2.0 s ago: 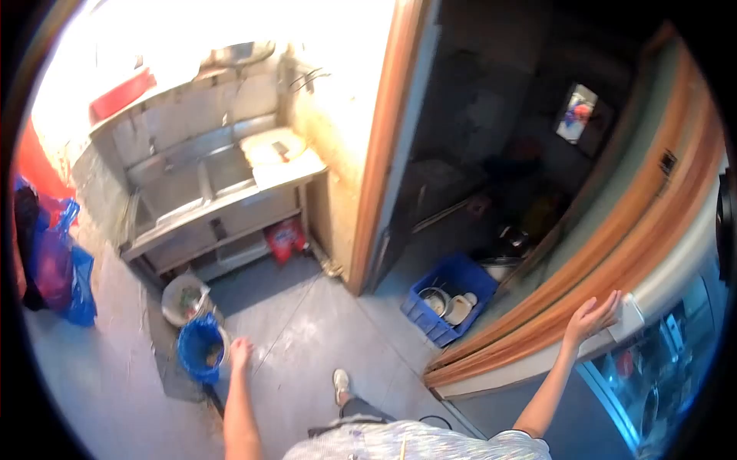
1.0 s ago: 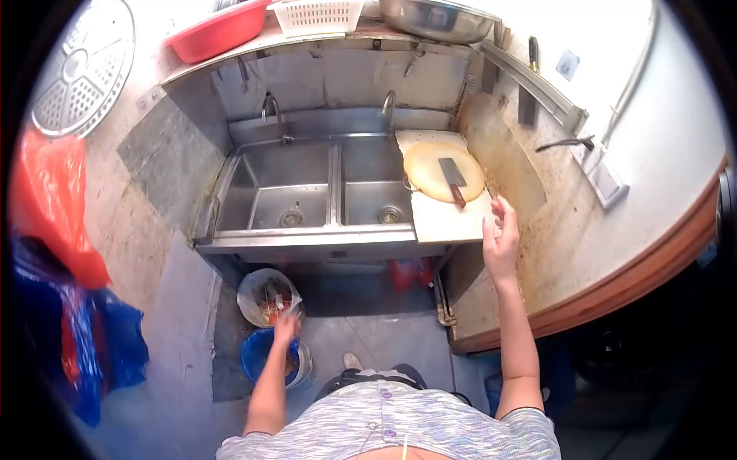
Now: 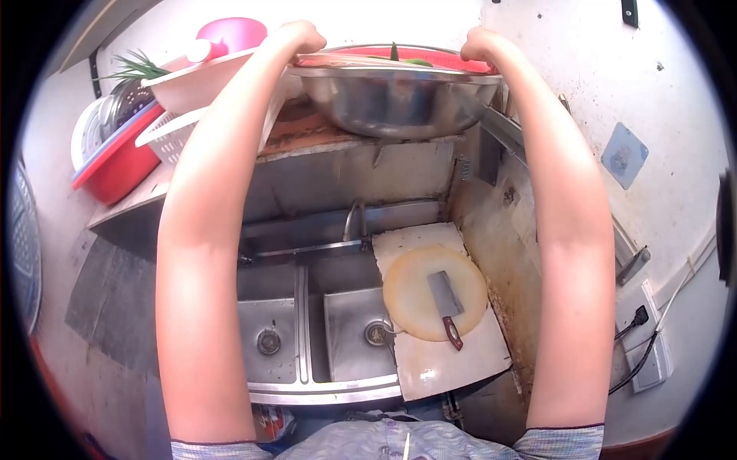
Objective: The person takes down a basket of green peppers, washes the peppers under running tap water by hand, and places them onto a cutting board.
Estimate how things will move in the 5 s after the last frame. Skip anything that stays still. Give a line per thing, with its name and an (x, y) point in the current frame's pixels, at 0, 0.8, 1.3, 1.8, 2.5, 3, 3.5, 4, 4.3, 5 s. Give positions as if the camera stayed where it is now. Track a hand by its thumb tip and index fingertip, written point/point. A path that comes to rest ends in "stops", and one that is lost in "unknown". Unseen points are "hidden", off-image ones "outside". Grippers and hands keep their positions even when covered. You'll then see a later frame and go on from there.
beige perforated basket of green peppers: (368, 60) (353, 42) (407, 91) (508, 221) (417, 324) (412, 334) (411, 324) stops
long dark green pepper: hidden hidden hidden hidden (426, 301) (426, 301) (415, 304) (424, 295) (466, 286) hidden
left hand: (321, 45)/(303, 50) (325, 2)/(319, 6) unknown

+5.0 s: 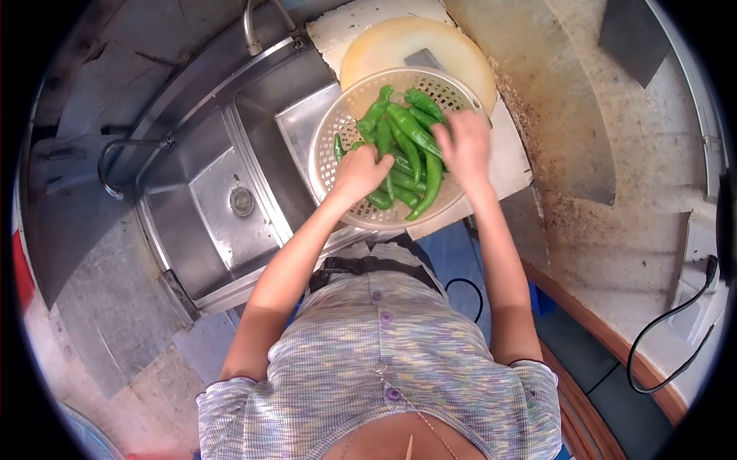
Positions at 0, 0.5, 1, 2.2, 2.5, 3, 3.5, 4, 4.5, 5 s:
large tapered green pepper: hidden hidden hidden hidden hidden (400, 131) (402, 127) (408, 126) (362, 43) (393, 52)
curved light green pepper: (432, 184) (432, 184) (430, 174) (427, 115) (427, 115) (427, 115) (427, 115) (427, 115) (431, 120) (463, 154)
pointed green pepper: (415, 129) (419, 134) (371, 149) hidden hidden hidden hidden hidden hidden hidden
left hand: (390, 159)/(375, 166) (387, 132)/(389, 135) (372, 135)/(366, 129) (418, 178)/(425, 167) (416, 177)/(425, 162) (373, 94)/(388, 92) (392, 115)/(400, 106) (364, 98)/(369, 94) (338, 54)/(334, 52) (360, 60)/(361, 55)
right hand: (440, 130)/(451, 118) (428, 127)/(420, 134) (436, 154)/(445, 155) (467, 146)/(469, 134) (466, 144)/(468, 132) (429, 151)/(421, 135) (417, 161)/(430, 128) (436, 154)/(445, 122) (436, 143)/(445, 127) (459, 122)/(470, 105)

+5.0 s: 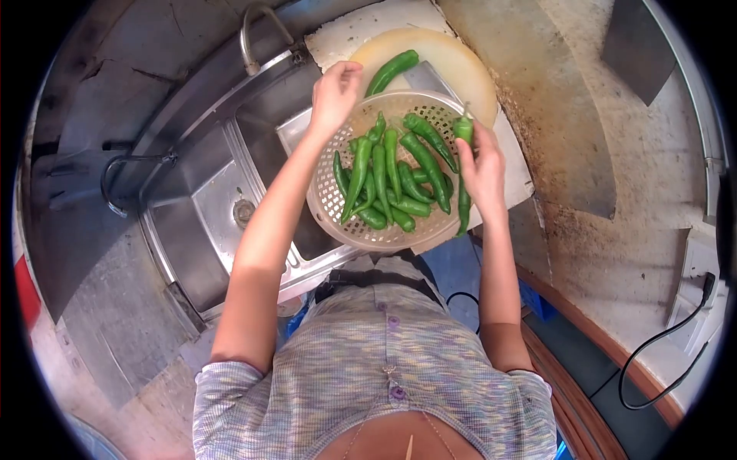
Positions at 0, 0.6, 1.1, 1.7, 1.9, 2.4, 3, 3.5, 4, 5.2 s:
hook-shaped green pepper: hidden hidden (428, 149) (406, 130) (389, 98) (405, 76) (403, 85) stops
curved light green pepper: (464, 172) (452, 158) (444, 159) stops
left hand: (360, 78)/(360, 72) (428, 190)/(421, 170) (419, 161)/(415, 140) (395, 143)/(404, 146) (387, 113)/(381, 103) (393, 65)/(387, 54) (392, 234)/(407, 215) (405, 191)/(405, 169) (384, 140)/(382, 127) (347, 195)/(353, 183)
right hand: (460, 141)/(471, 123) (465, 154)/(472, 133) (476, 154)/(473, 140) (475, 153)/(472, 142) (475, 156)/(473, 144) (474, 156)/(471, 144) stops

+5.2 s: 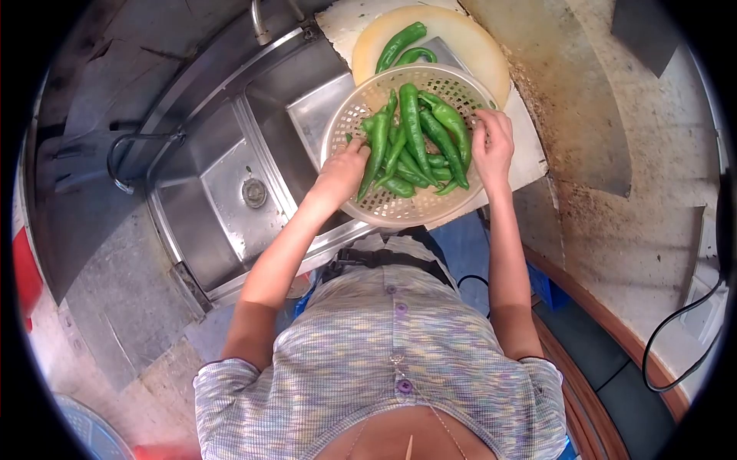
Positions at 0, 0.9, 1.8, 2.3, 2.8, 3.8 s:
long slender green pepper: hidden (345, 136) (371, 118) (390, 161) (383, 153) (383, 153)
left hand: (359, 165)/(365, 154) (311, 136)/(310, 125) (335, 135)/(333, 146) (347, 166)/(345, 163) (325, 153)/(316, 138) (345, 161)/(346, 147)

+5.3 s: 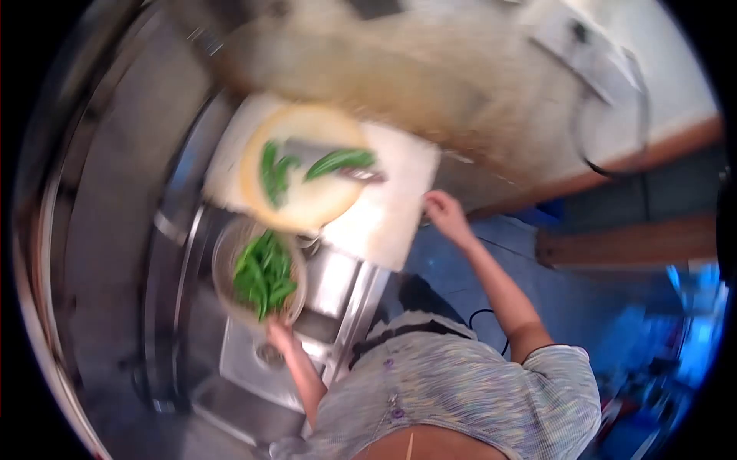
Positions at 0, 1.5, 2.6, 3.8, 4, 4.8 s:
beige perforated basket of green peppers: (260, 274) hidden (290, 264) stops
left hand: (271, 314)/(272, 312) (399, 202)/(401, 205) (255, 187)/(267, 183) (205, 208)/(216, 211) (205, 210)/(214, 210) (262, 178)/(255, 177)
right hand: (427, 203)/(423, 200) (491, 310)/(494, 299) (467, 325)/(471, 315) (397, 273)/(392, 264) (340, 255)/(335, 247) (291, 229)/(287, 228)

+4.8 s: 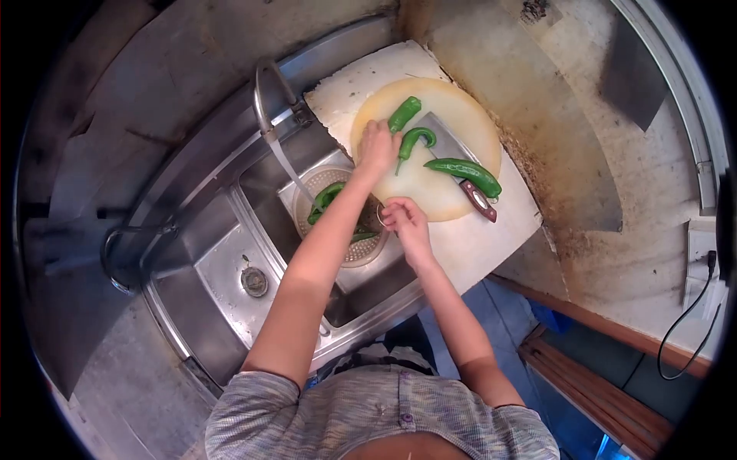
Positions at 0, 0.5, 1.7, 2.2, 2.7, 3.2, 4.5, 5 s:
large tapered green pepper: (401, 116) (295, 156) (308, 171) (307, 175) (375, 160) (382, 164) stops
hook-shaped green pepper: (413, 139) (413, 139) (413, 139) (413, 139) (415, 131) (307, 171) hidden (380, 134)
left hand: (393, 132)/(383, 124) (296, 191)/(297, 181) (326, 162)/(322, 161) (285, 138)/(293, 147) (379, 140)/(364, 124) (290, 150)/(296, 155) (288, 138)/(297, 145) (333, 163)/(332, 161)
right hand: (392, 206)/(386, 200) (279, 163)/(293, 164) (305, 195)/(307, 192) (309, 191)/(308, 206) (403, 143)/(420, 142) (317, 164)/(301, 184) (298, 153)/(291, 165) (389, 152)/(392, 144)

